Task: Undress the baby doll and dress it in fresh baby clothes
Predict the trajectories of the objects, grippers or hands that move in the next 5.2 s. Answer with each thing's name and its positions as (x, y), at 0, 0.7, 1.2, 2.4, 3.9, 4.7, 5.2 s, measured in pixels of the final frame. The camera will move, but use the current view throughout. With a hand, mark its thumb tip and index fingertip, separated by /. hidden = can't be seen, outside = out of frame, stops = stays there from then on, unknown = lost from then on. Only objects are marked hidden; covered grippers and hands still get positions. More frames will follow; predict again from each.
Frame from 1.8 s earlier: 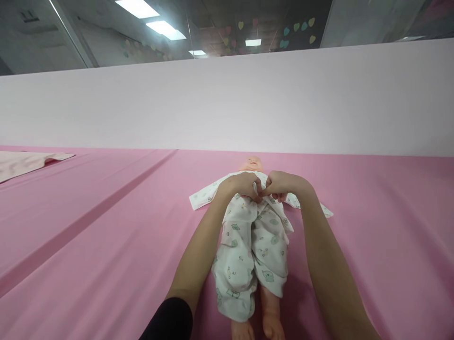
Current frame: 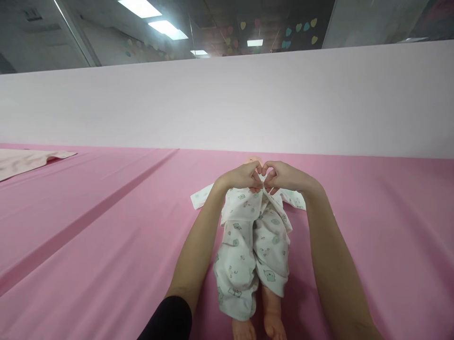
white patterned baby shirt: (259, 193) (258, 194) (257, 194) (257, 195) (258, 205) stops
left hand: (261, 187)/(263, 177) (257, 200)/(260, 188) (258, 201)/(259, 189) (256, 200)/(259, 194) (247, 231)/(245, 220) (239, 236)/(247, 226) (238, 228)/(239, 224)
right hand: (269, 188)/(263, 177) (262, 196)/(256, 185) (266, 199)/(255, 189) (265, 198)/(259, 192) (285, 225)/(284, 224) (293, 237)/(282, 222) (310, 218)/(303, 224)

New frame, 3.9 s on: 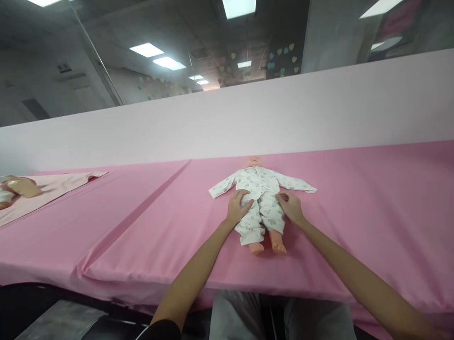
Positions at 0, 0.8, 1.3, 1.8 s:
right hand: (278, 194)/(278, 195) (284, 202)/(276, 194) (292, 187)/(290, 192) (280, 196)/(283, 205)

